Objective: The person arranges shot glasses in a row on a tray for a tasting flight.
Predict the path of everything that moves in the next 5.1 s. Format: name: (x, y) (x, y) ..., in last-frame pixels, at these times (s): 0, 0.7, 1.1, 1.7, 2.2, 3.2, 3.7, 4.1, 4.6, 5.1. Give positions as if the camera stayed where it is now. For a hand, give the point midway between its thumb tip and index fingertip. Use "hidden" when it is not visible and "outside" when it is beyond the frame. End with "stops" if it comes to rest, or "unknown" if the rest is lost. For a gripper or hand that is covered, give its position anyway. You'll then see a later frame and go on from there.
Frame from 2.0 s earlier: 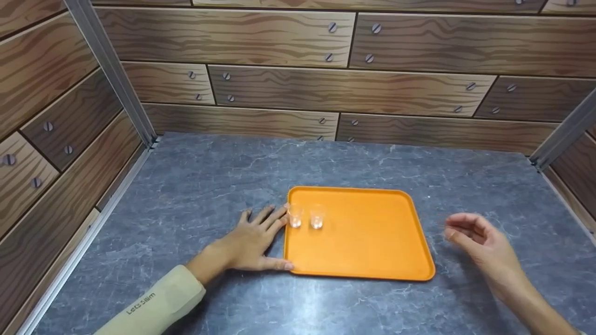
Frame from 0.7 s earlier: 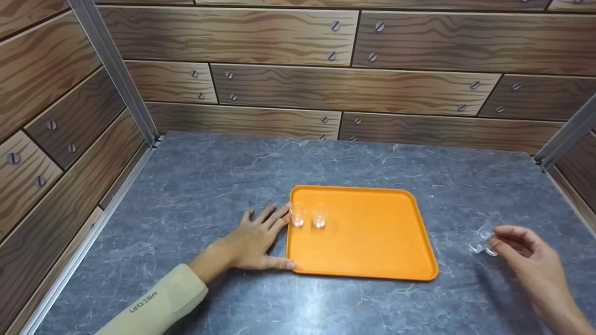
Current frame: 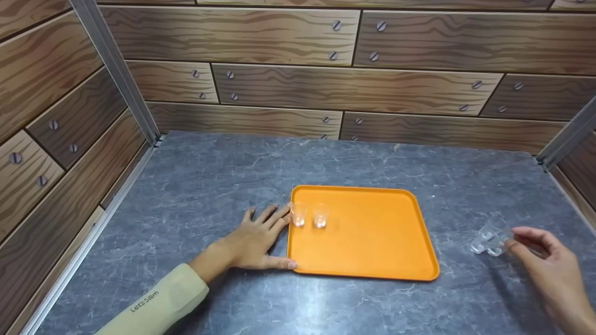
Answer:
right hand: (508, 238) (507, 241) (505, 241) (496, 243) (496, 249) (496, 253) (495, 251) (493, 248) (489, 246) (487, 244)

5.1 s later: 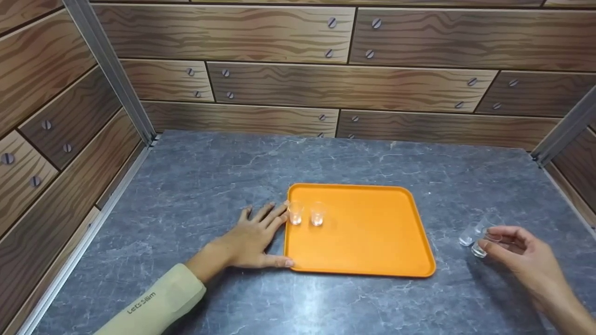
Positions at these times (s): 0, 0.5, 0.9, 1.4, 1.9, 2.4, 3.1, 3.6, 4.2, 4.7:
clear shot glass: (484, 245) (480, 240) (469, 235) (446, 226) (423, 218) (403, 218) (379, 218) (362, 219) (347, 216) (343, 215)
right hand: (482, 240) (478, 235) (468, 229) (450, 222) (427, 214) (407, 214) (383, 216) (366, 218) (352, 216) (348, 216)

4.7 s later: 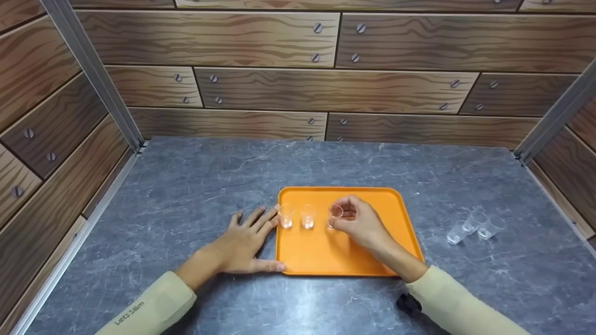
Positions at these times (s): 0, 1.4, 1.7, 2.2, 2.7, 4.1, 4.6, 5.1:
right hand: (338, 218) (335, 221) (336, 219) (340, 218) (350, 217) (402, 214) (427, 211) (449, 213)

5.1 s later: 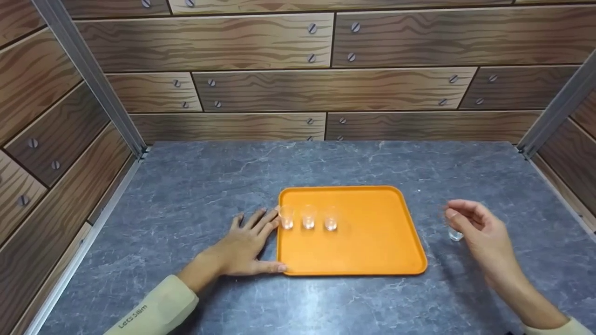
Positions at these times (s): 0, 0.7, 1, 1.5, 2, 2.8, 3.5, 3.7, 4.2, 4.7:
clear shot glass: (457, 231) (457, 231) (457, 231) (457, 231) (458, 231) (455, 232) (456, 231) (455, 231) (450, 226) (436, 221)
right hand: (450, 209) (468, 214) (468, 215) (462, 220) (459, 226) (455, 230) (455, 225) (453, 224) (448, 221) (436, 215)

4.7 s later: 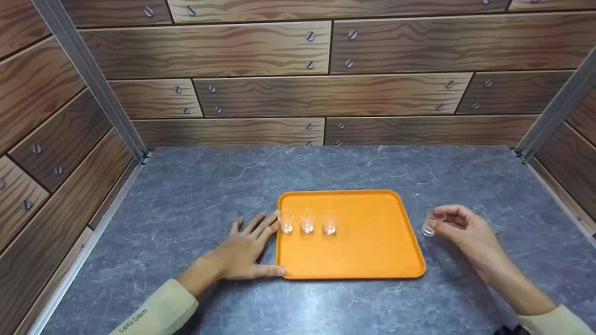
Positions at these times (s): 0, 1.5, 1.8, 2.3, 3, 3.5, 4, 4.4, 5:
clear shot glass: (433, 224) (379, 219) (370, 220) (358, 221) (353, 222) stops
right hand: (434, 219) (382, 217) (373, 217) (362, 220) (357, 224) (358, 221) (368, 221) (381, 218) (399, 216)

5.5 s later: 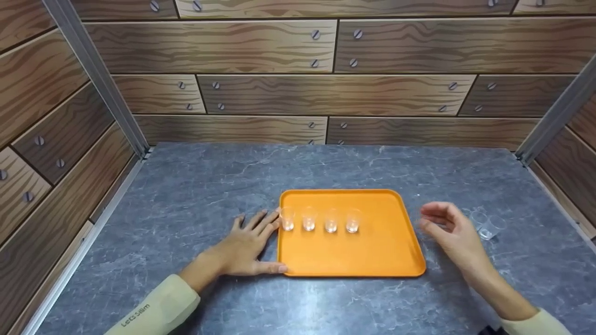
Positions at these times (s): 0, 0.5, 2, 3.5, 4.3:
right hand: (425, 216) (458, 215) (498, 221) (489, 231) (495, 235)

